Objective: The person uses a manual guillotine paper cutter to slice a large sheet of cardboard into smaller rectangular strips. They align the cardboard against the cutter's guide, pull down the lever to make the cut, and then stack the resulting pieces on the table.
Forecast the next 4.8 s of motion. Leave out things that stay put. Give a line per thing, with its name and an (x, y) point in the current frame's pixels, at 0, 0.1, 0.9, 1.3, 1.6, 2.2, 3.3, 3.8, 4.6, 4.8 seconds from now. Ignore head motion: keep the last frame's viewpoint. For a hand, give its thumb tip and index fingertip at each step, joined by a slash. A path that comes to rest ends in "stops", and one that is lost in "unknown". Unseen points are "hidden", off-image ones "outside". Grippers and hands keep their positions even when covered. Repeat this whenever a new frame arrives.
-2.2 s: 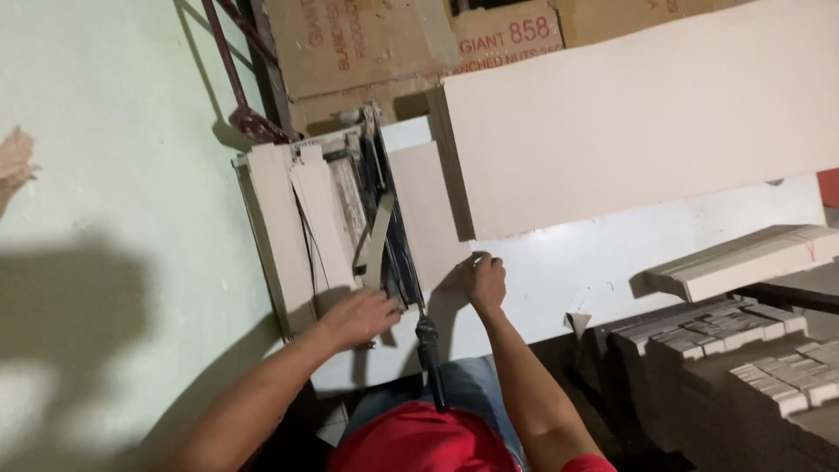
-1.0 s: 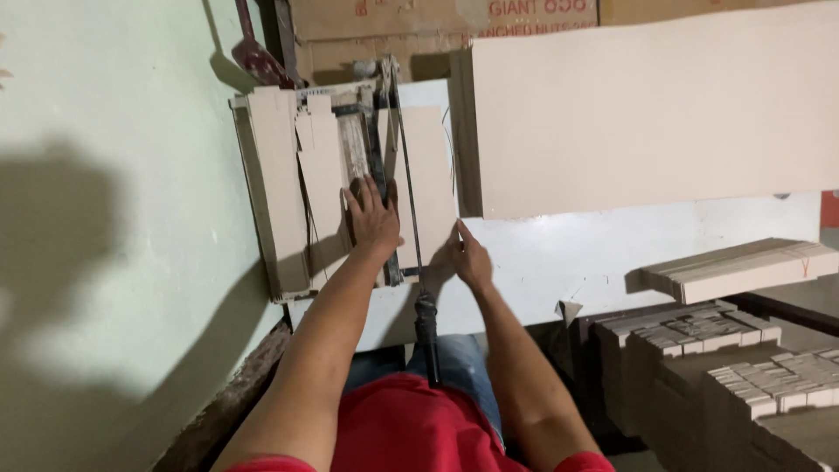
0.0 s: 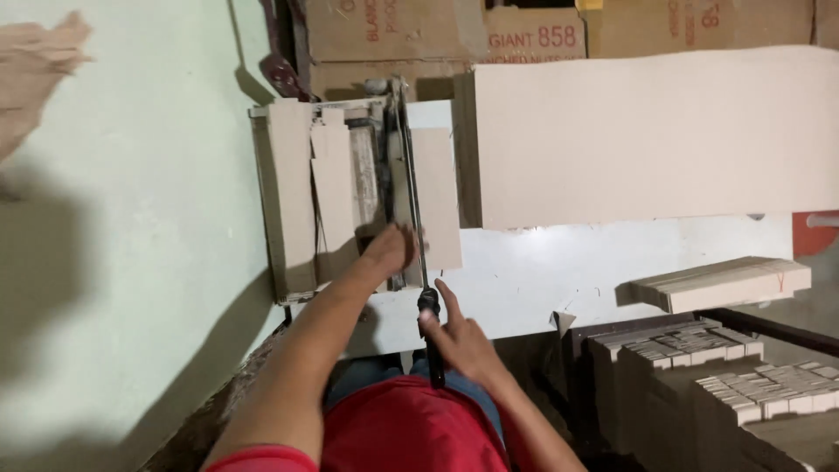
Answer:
small cardboard sheet: (433, 199) (437, 200) (428, 195) (446, 213) (435, 211) (410, 191) (429, 193) (427, 184) (403, 198) (402, 197)
cardboard strip: hidden (393, 217) (337, 202) (334, 198) (334, 198) (334, 198) (334, 198) hidden hidden hidden
cardboard strip: hidden hidden hidden hidden hidden hidden (395, 188) (322, 213) (320, 202) (320, 202)
left hand: (420, 251)/(414, 252) (415, 275)/(400, 279) (346, 218)/(348, 196) (377, 235)/(378, 214) (382, 235)/(391, 221) (404, 246)/(398, 194) (417, 227)/(408, 192) (354, 263)/(354, 262) (378, 262)/(378, 252) (382, 261)/(382, 249)
right hand: (423, 314)/(436, 283) (447, 284)/(444, 276) (435, 248)/(454, 229) (462, 252)/(458, 256) (449, 251)/(446, 256) (437, 232)/(434, 230) (407, 320)/(440, 278) (427, 240)/(454, 226) (424, 233)/(425, 234) (418, 229)/(422, 222)

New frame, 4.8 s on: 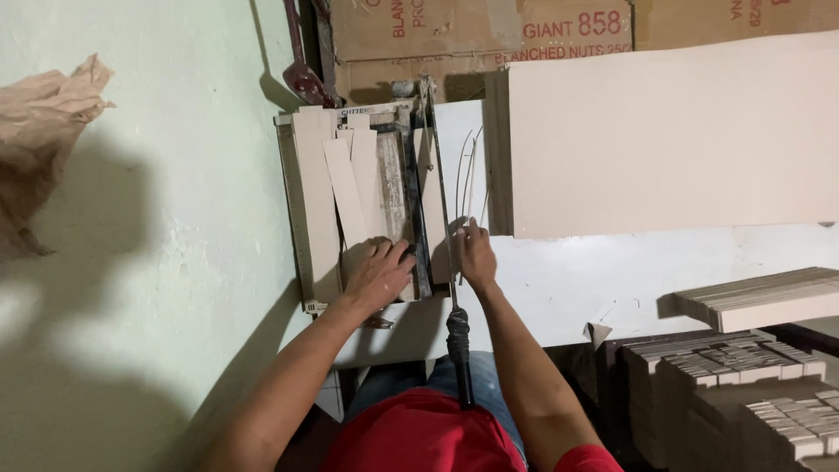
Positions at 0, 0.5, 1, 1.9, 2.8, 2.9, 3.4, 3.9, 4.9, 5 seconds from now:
small cardboard sheet: (431, 206) (430, 199) (429, 205) (426, 229) hidden hidden hidden hidden hidden hidden
thin cardboard trimmings: (468, 184) (468, 184) (468, 184) (468, 184) (468, 184) (468, 184) (468, 184) (448, 174) (454, 185) (459, 200)
left hand: (410, 273)/(410, 261) (422, 251)/(422, 206) (417, 258)/(423, 207) (435, 278)/(421, 287) (333, 201)/(308, 181) (345, 216)/(314, 192) (391, 333)/(384, 302) (379, 449)/(370, 433) (382, 443)/(379, 431) (387, 435)/(388, 431)
right hand: (447, 238)/(451, 230) (445, 247)/(445, 233) (438, 348)/(463, 303) (479, 352)/(489, 319) (539, 399)/(549, 391) (540, 400)/(550, 392) (493, 292)/(492, 273) (449, 225)/(440, 198) (461, 213)/(452, 187) (468, 233)/(462, 210)

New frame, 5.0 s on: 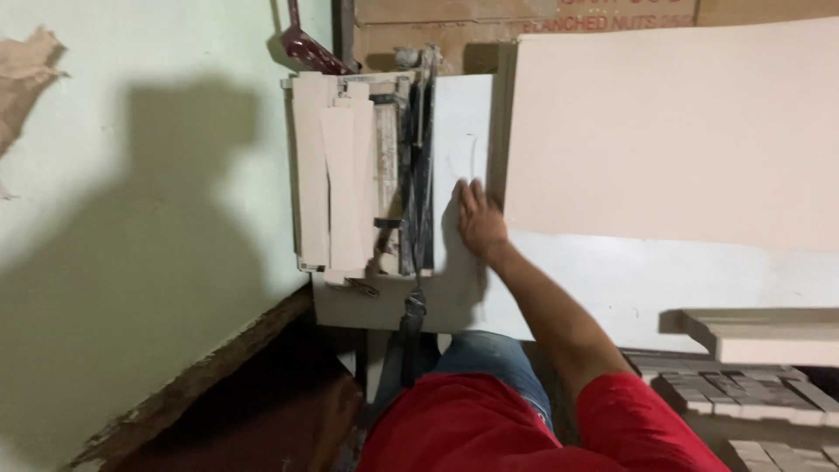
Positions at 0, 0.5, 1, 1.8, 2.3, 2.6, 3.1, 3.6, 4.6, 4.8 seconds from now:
thin cardboard trimmings: (469, 177) (484, 230) (487, 255) (496, 301) (539, 420) hidden hidden hidden hidden hidden
left hand: (357, 390)/(360, 386) (348, 378)/(343, 360) (327, 374)/(326, 354) (355, 392)/(354, 368) (379, 395)/(378, 372) (385, 389)/(380, 367) (363, 345)/(358, 325) (318, 245)/(290, 223) (338, 206)/(300, 183) (336, 203)/(301, 183)
right hand: (458, 213)/(459, 189) (498, 264)/(508, 239) (505, 298)/(506, 291) (508, 360)/(508, 340) (553, 459)/(556, 440) (555, 469)/(575, 462) (543, 408)/(558, 393) (392, 308)/(415, 274) (338, 188)/(378, 188) (329, 188)/(375, 188)

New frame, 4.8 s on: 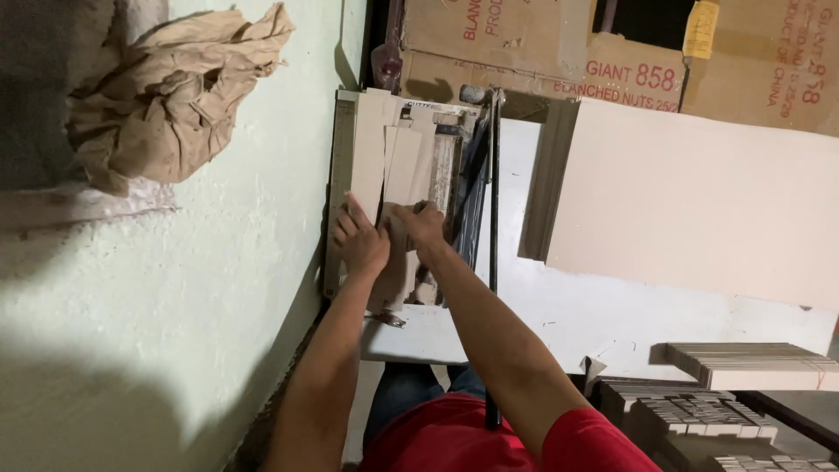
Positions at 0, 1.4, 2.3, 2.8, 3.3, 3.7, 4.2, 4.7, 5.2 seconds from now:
stack of cardboard strips: (388, 199) (383, 198) (435, 213) (389, 198) (386, 216) (378, 235) (380, 254) (389, 283) (600, 408)
left hand: (383, 219)/(346, 195) (378, 214)/(345, 195) (377, 205)/(365, 199) (387, 198)/(372, 206) (377, 211)/(372, 222) (375, 231)/(366, 234) (371, 249)/(370, 252) (393, 294)/(386, 269) (607, 454)/(601, 377)
right hand: (389, 204)/(421, 208) (381, 204)/(417, 209) (434, 205)/(459, 198) (392, 197)/(417, 197) (400, 200)/(406, 213) (375, 225)/(406, 229) (371, 246)/(414, 232) (381, 309)/(437, 254) outside/(677, 395)

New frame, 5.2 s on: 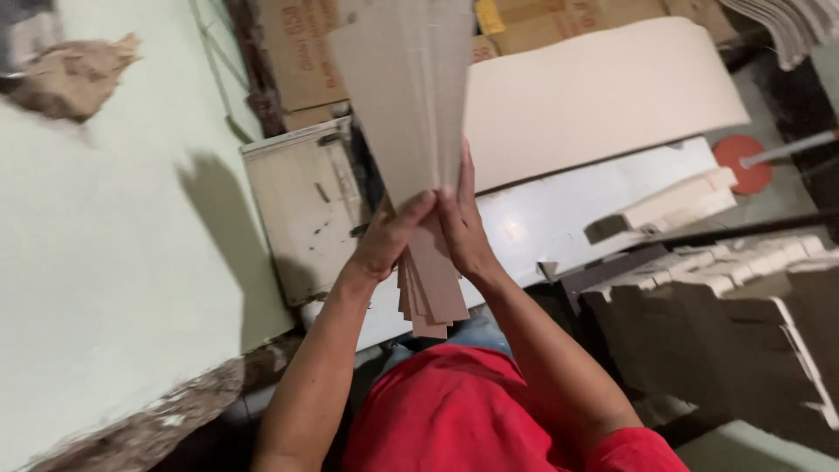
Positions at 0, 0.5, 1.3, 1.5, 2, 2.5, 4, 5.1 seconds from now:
stack of cardboard strips: (419, 164) (597, 205) (500, 249) (493, 248) (500, 242) (496, 246) (565, 239) (548, 225)
left hand: (433, 184)/(433, 165) (644, 228)/(584, 173) (502, 275)/(514, 232) (500, 274)/(503, 229) (512, 266)/(499, 228) (508, 269)/(495, 236) (559, 276)/(538, 204) (558, 257)/(527, 196)
right hand: (439, 181)/(463, 135) (616, 220)/(588, 201) (549, 302)/(551, 286) (544, 301)/(545, 283) (505, 260)/(520, 223) (497, 255)/(505, 217) (579, 269)/(559, 227) (570, 227)/(604, 151)

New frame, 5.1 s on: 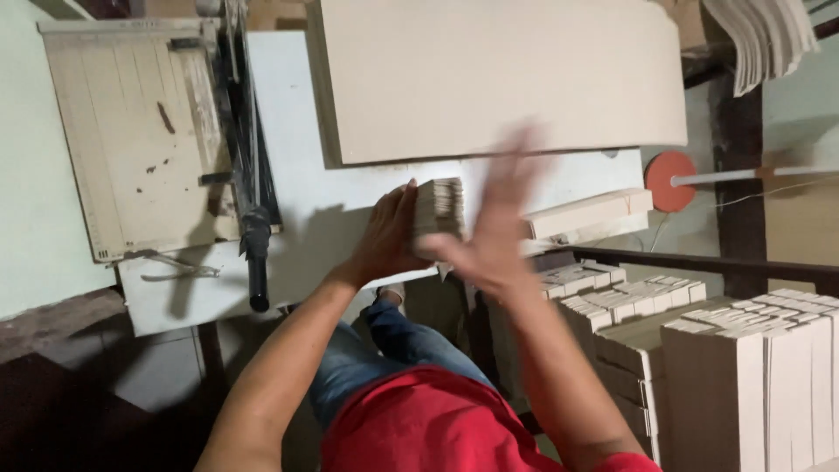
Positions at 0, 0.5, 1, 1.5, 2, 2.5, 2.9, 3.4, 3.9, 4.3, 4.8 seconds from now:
stack of cardboard strips: (435, 220) (430, 210) (391, 220) (390, 222) (387, 217) (389, 216) (390, 218) (410, 219) (405, 215) stops
left hand: (440, 258)/(416, 180) (420, 247)/(422, 182) (404, 247)/(408, 196) (396, 255)/(393, 205) (385, 249)/(384, 194) (390, 242)/(384, 192) (390, 243)/(385, 194) (382, 251)/(374, 188) (398, 250)/(380, 192) (367, 248)/(362, 199) (361, 255)/(360, 201)
right hand: (420, 245)/(482, 154) (449, 242)/(465, 175) (436, 250)/(427, 190) (430, 249)/(429, 191) (381, 248)/(391, 201) (410, 244)/(424, 195) (451, 245)/(447, 187) (474, 255)/(459, 192) (440, 261)/(401, 180) (465, 244)/(459, 189) (377, 246)/(390, 193)

